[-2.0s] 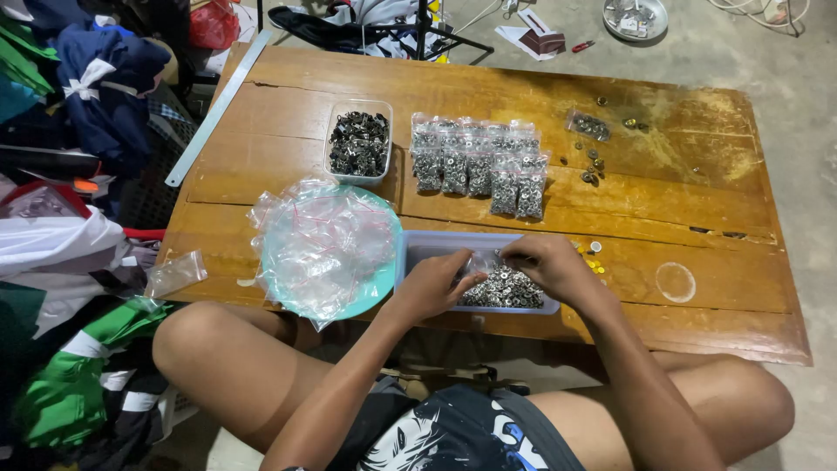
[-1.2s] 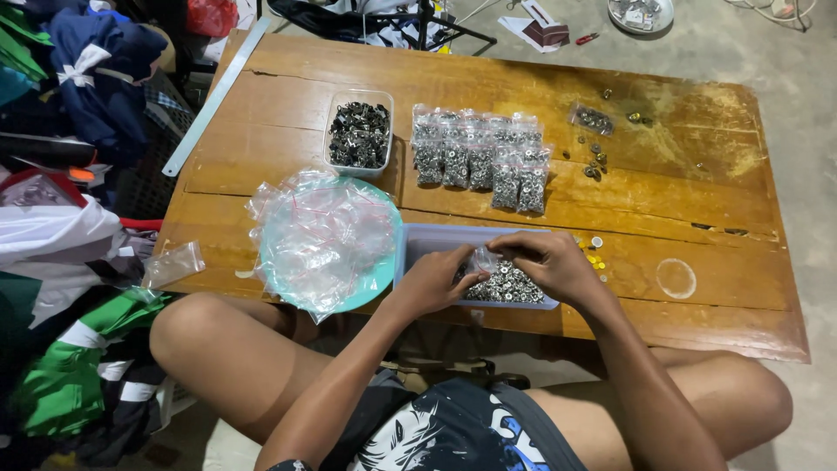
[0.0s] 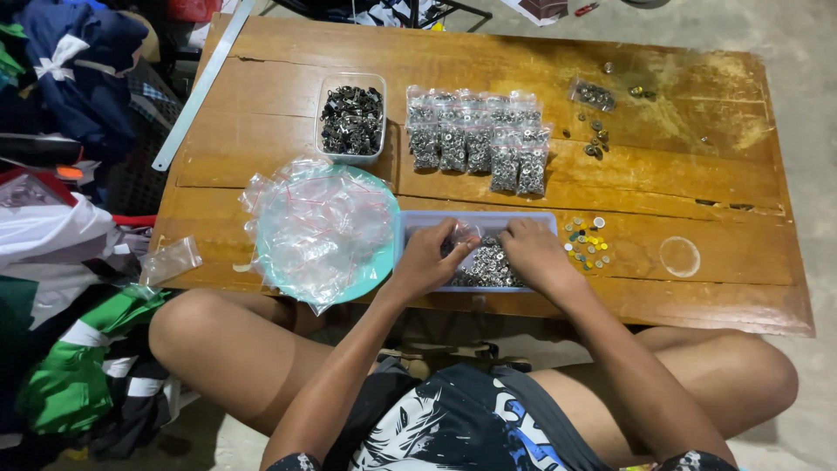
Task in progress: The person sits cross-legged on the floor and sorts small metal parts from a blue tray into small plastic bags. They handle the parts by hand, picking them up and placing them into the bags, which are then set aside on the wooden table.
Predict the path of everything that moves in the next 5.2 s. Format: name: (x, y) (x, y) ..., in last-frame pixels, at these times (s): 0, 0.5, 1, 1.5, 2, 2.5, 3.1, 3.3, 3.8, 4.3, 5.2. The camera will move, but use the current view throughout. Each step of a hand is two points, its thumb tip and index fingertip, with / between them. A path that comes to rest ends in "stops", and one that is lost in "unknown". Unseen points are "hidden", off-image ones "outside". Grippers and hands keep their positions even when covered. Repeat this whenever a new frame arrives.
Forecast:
small clear plastic zip bag: (463, 237) (464, 238) (466, 239) (473, 244) (476, 244) (466, 247) (469, 245) (471, 246) (477, 251) (448, 227) (433, 219)
left hand: (479, 243)/(462, 240) (480, 246)/(462, 240) (482, 248)/(462, 242) (482, 258)/(468, 243) (482, 261)/(471, 241) (479, 263)/(476, 232) (487, 263)/(477, 233) (482, 262)/(476, 237) (482, 267)/(478, 237) (471, 236)/(464, 220) (453, 219)/(443, 207)
right hand: (510, 247)/(505, 243) (518, 256)/(511, 246) (523, 256)/(512, 254) (506, 242)/(495, 230) (505, 234)/(496, 222) (500, 265)/(490, 254) (510, 254)/(501, 251) (510, 247)/(499, 237) (509, 246)/(492, 233) (510, 253)/(495, 246) (477, 277)/(498, 290)

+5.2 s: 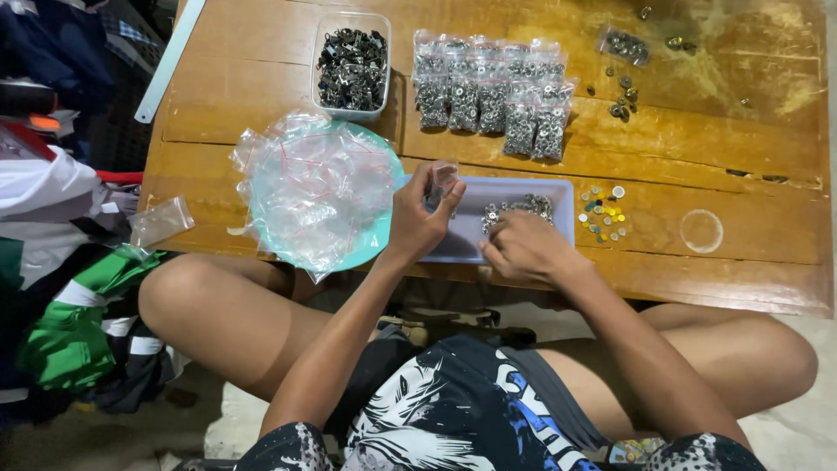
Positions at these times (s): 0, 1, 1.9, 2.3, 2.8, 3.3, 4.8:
small clear plastic zip bag: (441, 184) (475, 209) (484, 215) (484, 216) (482, 217) (491, 215) (487, 223)
left hand: (462, 185)/(452, 171) (488, 222)/(482, 191) (493, 230)/(490, 202) (494, 229)/(489, 203) (492, 229)/(489, 202) (493, 233)/(495, 204) (496, 238)/(492, 214)
right hand: (485, 248)/(506, 261) (543, 219)/(531, 211) (535, 208)/(522, 204) (512, 232)/(511, 219) (519, 227)/(510, 226) (526, 219)/(514, 217) (527, 236)/(518, 235)

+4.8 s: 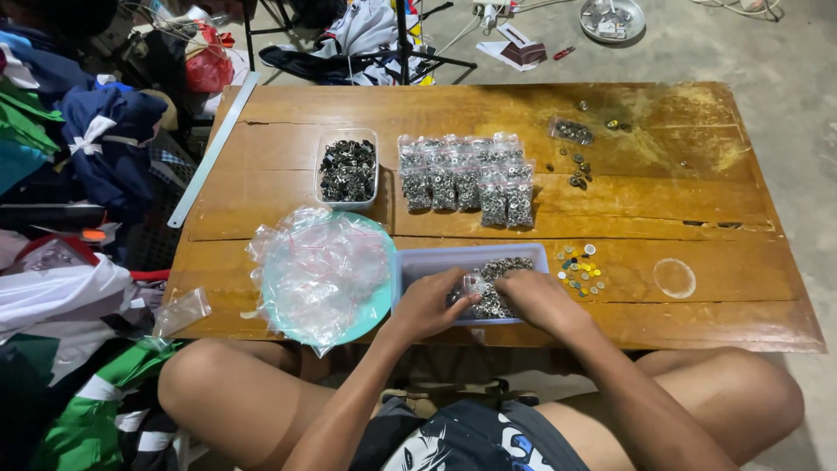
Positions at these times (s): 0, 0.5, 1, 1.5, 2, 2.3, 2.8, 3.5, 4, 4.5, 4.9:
right hand: (510, 296)/(502, 296) (521, 291)/(506, 290) (488, 281)/(484, 277) (480, 285)/(469, 280) (480, 287)/(469, 277) (484, 280)/(480, 280) (498, 298)/(497, 277) (511, 287)/(503, 288) (485, 287)/(471, 283) (481, 286)/(468, 276) (482, 278)/(470, 268)

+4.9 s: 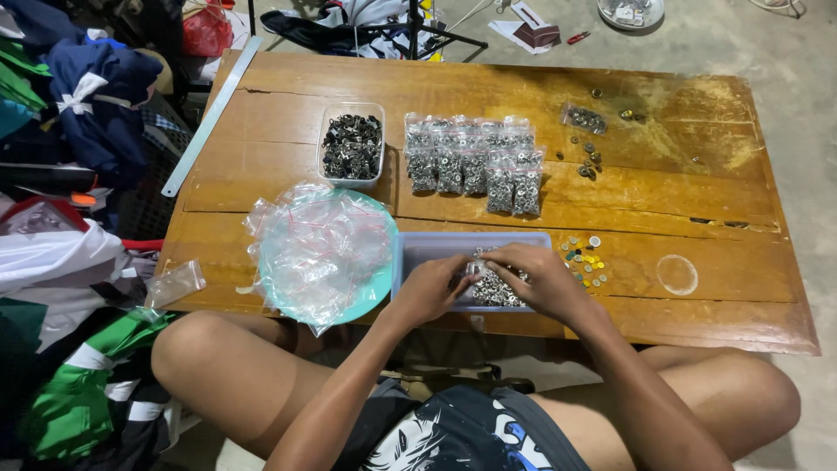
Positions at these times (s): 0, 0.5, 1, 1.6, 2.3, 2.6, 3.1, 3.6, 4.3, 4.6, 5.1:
right hand: (488, 265)/(477, 255) (516, 280)/(501, 277) (530, 273)/(515, 271) (512, 273)/(500, 269) (494, 275)/(475, 258) (491, 273)/(480, 261) (488, 274)/(477, 262) (488, 275)/(473, 260) (495, 260)/(487, 253) (497, 276)/(492, 255) (517, 270)/(508, 264)

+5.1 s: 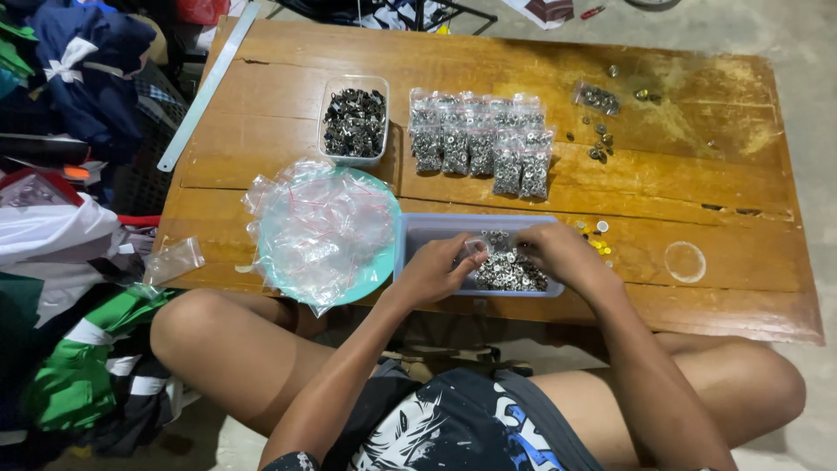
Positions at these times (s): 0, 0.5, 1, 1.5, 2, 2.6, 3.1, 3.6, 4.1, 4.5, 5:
small clear plastic zip bag: (472, 250) (479, 250) (478, 257) (475, 249) (448, 232) (449, 234) (453, 235) (456, 240) (461, 243) stops
left hand: (485, 258)/(483, 252) (482, 264)/(479, 247) (480, 269)/(480, 250) (486, 265)/(475, 252) (469, 233)/(465, 228) (470, 237)/(470, 232) (472, 242)/(470, 234) (474, 244)/(474, 231) (477, 249)/(474, 232) stops
right hand: (523, 253)/(513, 248) (503, 250)/(493, 238) (506, 251)/(485, 240) (505, 241)/(492, 229) (492, 251)/(485, 240) (522, 258)/(512, 251) (512, 253)/(503, 246) (528, 260)/(515, 259) (527, 268)/(513, 272) (533, 266)/(518, 270) (513, 256)/(505, 253)

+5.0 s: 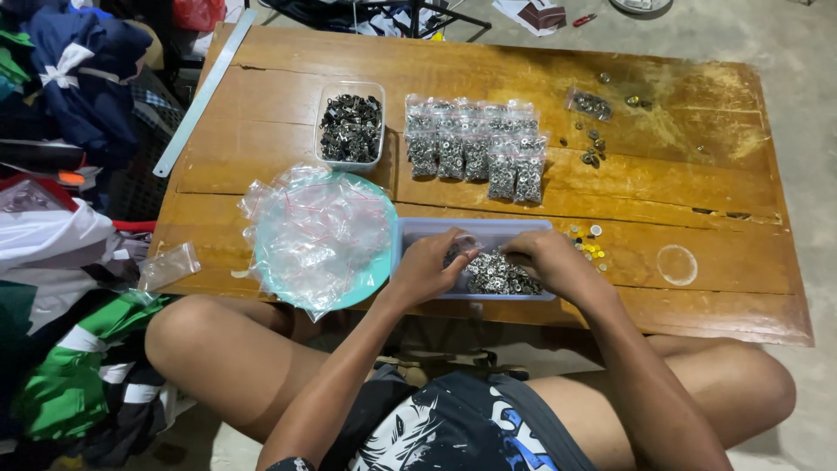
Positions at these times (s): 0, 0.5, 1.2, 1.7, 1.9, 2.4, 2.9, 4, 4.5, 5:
left hand: (474, 257)/(472, 240) (478, 272)/(479, 244) (469, 278)/(478, 242) (474, 265)/(462, 241) (478, 263)/(469, 239) (479, 266)/(462, 246) (475, 273)/(463, 256) (472, 264)/(470, 233) (471, 264)/(461, 245) (472, 252)/(456, 236)
right hand: (509, 259)/(501, 257) (494, 252)/(478, 244) (507, 246)/(491, 231) (489, 270)/(483, 265) (504, 265)/(495, 263) (495, 238)/(485, 222) (482, 245)/(469, 230) (480, 271)/(479, 262) (493, 271)/(485, 265) (498, 257)/(488, 247)

